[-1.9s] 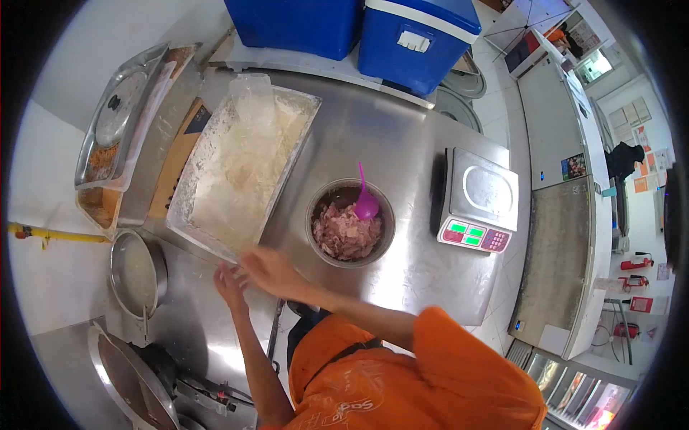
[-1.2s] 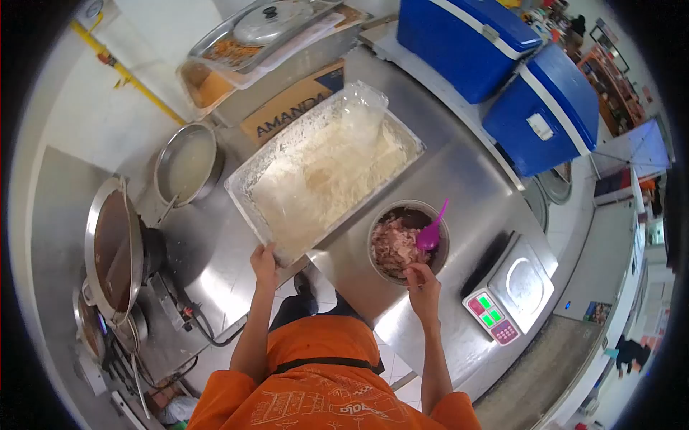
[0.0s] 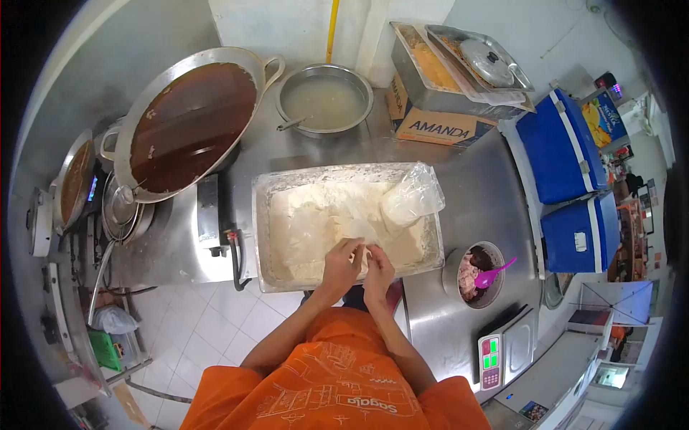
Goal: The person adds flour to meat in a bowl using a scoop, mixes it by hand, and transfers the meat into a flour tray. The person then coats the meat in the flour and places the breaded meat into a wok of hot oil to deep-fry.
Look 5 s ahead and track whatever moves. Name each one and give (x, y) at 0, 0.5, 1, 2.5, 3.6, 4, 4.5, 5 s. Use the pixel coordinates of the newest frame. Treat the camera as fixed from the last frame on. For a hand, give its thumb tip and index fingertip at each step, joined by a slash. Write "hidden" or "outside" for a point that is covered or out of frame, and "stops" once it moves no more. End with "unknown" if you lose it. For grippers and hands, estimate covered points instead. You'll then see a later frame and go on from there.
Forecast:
left hand: (364, 253)/(366, 244) (379, 274)/(381, 271) (311, 260)/(316, 238) (302, 225)/(316, 220) (307, 212)/(314, 205) (323, 223)/(317, 209) (313, 216)/(315, 226) (334, 227)/(336, 223)
right hand: (374, 253)/(370, 244) (382, 255)/(372, 248) (365, 223)/(357, 219) (315, 268)/(312, 240) (317, 273)/(308, 243) (353, 224)/(352, 218) (347, 223)/(344, 217) (366, 203)/(363, 194)

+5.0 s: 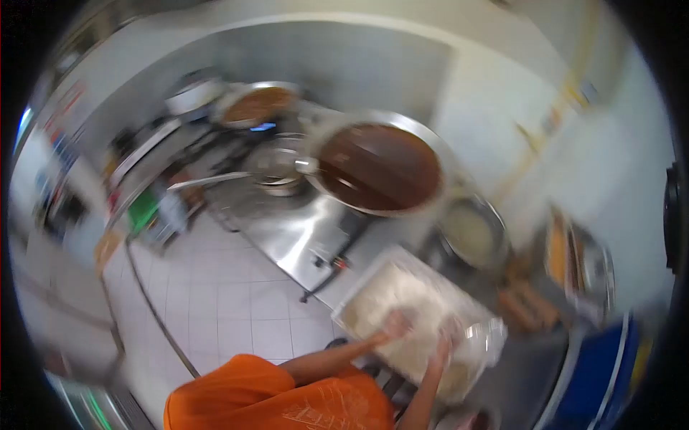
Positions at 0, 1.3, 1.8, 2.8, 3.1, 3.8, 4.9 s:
rectangular flour tray: (418, 322) (418, 322) (418, 322) (462, 341) (484, 342) stops
round bowl of meat: (469, 422) (497, 421) (447, 341) (386, 300) (397, 295) (427, 281) (424, 284)
pink plastic scoop: hidden outside (467, 333) (510, 339) (495, 340) (474, 329) (485, 327)
left hand: (420, 322)/(422, 321) (479, 408)/(474, 409) (415, 352)/(408, 354) (353, 315)/(347, 314) (365, 299)/(360, 303) (397, 288)/(394, 292) (395, 283)/(387, 280)
right hand: (450, 324)/(452, 317) outside (467, 350)/(468, 341) (510, 345)/(518, 335) (487, 352)/(493, 354) (468, 346)/(466, 348) (475, 342)/(476, 343)

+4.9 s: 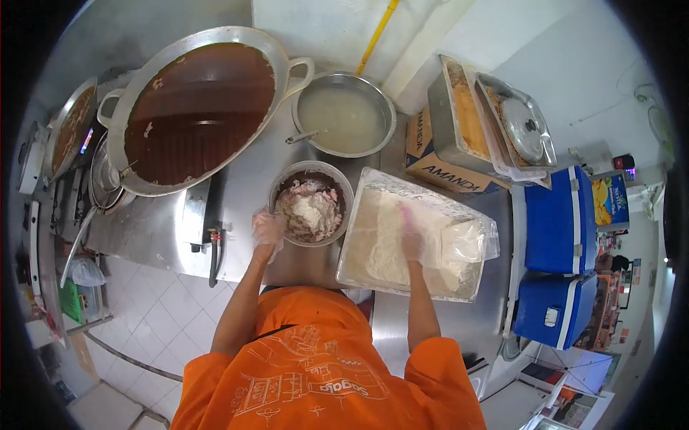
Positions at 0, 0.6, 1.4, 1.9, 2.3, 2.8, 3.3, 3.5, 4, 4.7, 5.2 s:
pink plastic scoop: (406, 216) (403, 235) (329, 198) (405, 242) (377, 243) (382, 214) (343, 195) (399, 202) (376, 223) (344, 143) (343, 128)
left hand: (280, 220)/(271, 220) (280, 214)/(275, 219) (276, 218)/(275, 215) (275, 216)/(272, 220) (276, 217)/(272, 222) (278, 215)/(270, 218) (278, 213)/(272, 218) (279, 212)/(272, 216) (282, 210)/(277, 213) (286, 203)/(277, 207) (282, 201)/(278, 206)
right hand: (403, 235)/(405, 233) (401, 242)/(400, 247) (344, 212)/(346, 202) (412, 255)/(412, 251) (393, 260)/(388, 247) (395, 231)/(393, 226) (357, 208)/(357, 207) (396, 217)/(395, 221) (380, 238)/(379, 240) (356, 151)/(358, 151) (357, 128)/(364, 129)

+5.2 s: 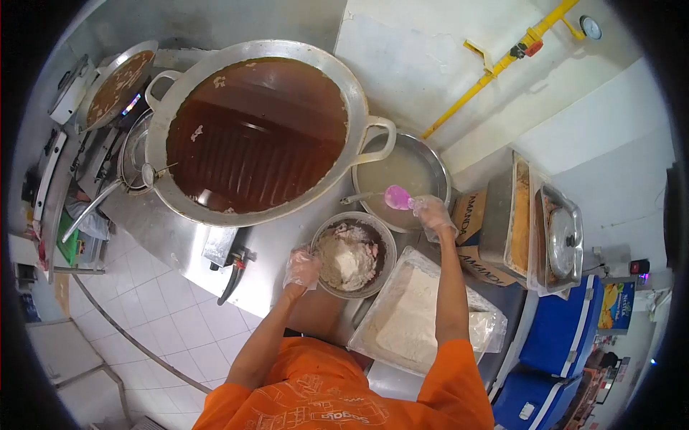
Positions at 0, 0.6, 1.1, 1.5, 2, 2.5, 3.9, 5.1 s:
round bowl of meat: (353, 255) (347, 253) (342, 249) (339, 244) (338, 247) (352, 255) (352, 252) (330, 287)
left hand: (317, 255)/(312, 256) (300, 253)/(294, 255) (308, 246)/(301, 246) (306, 246)/(306, 245) (306, 246)/(305, 243) (321, 252)/(316, 252) (317, 256)/(313, 254) (295, 269)/(289, 271)
right hand: (413, 204)/(418, 204) (425, 209)/(425, 210) (420, 213)/(422, 212) (422, 209)/(423, 212) (413, 208)/(414, 206) (425, 207)/(429, 210) (420, 208)/(419, 205) (341, 312)/(345, 308)

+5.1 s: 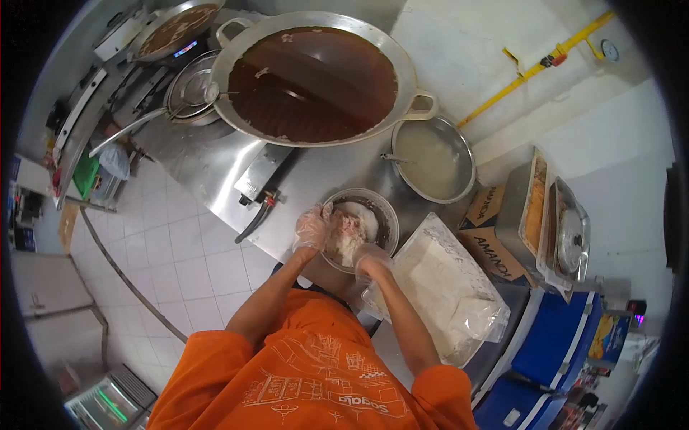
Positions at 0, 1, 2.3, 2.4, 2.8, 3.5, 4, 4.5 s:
pink plastic scoop: hidden (337, 227) (373, 218) (352, 210) (372, 224) (363, 235) (356, 213) (364, 251)
right hand: (361, 262)/(364, 260) (343, 237)/(348, 225) (366, 229)/(369, 229) (357, 226)/(360, 223) (364, 239)/(366, 236) (364, 239)/(363, 243) (359, 234)/(365, 225) (367, 252)/(371, 251)

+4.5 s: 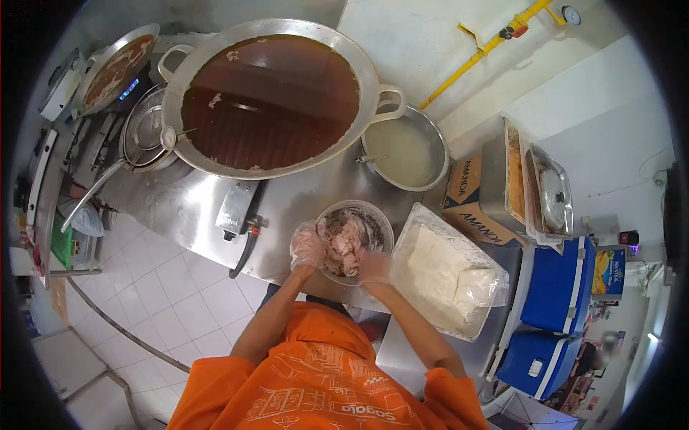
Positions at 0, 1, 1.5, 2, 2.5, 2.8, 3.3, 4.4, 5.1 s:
pink plastic scoop: (360, 256) (361, 246) (346, 232) (323, 260) (329, 260) (332, 261) (331, 271) (337, 230) (356, 245)
left hand: (322, 220)/(316, 226) (329, 224)/(319, 233) (329, 225)/(319, 236) (320, 230)/(311, 235) (320, 234)/(312, 232) (323, 233)/(315, 234) stops
right hand: (363, 257)/(366, 254) (358, 256)/(356, 248) (338, 261)/(341, 253) (331, 266)/(336, 258) (352, 276)/(354, 279) (341, 265)/(337, 270) (346, 282)/(348, 276) (346, 245)/(348, 245) (327, 268)/(330, 270)

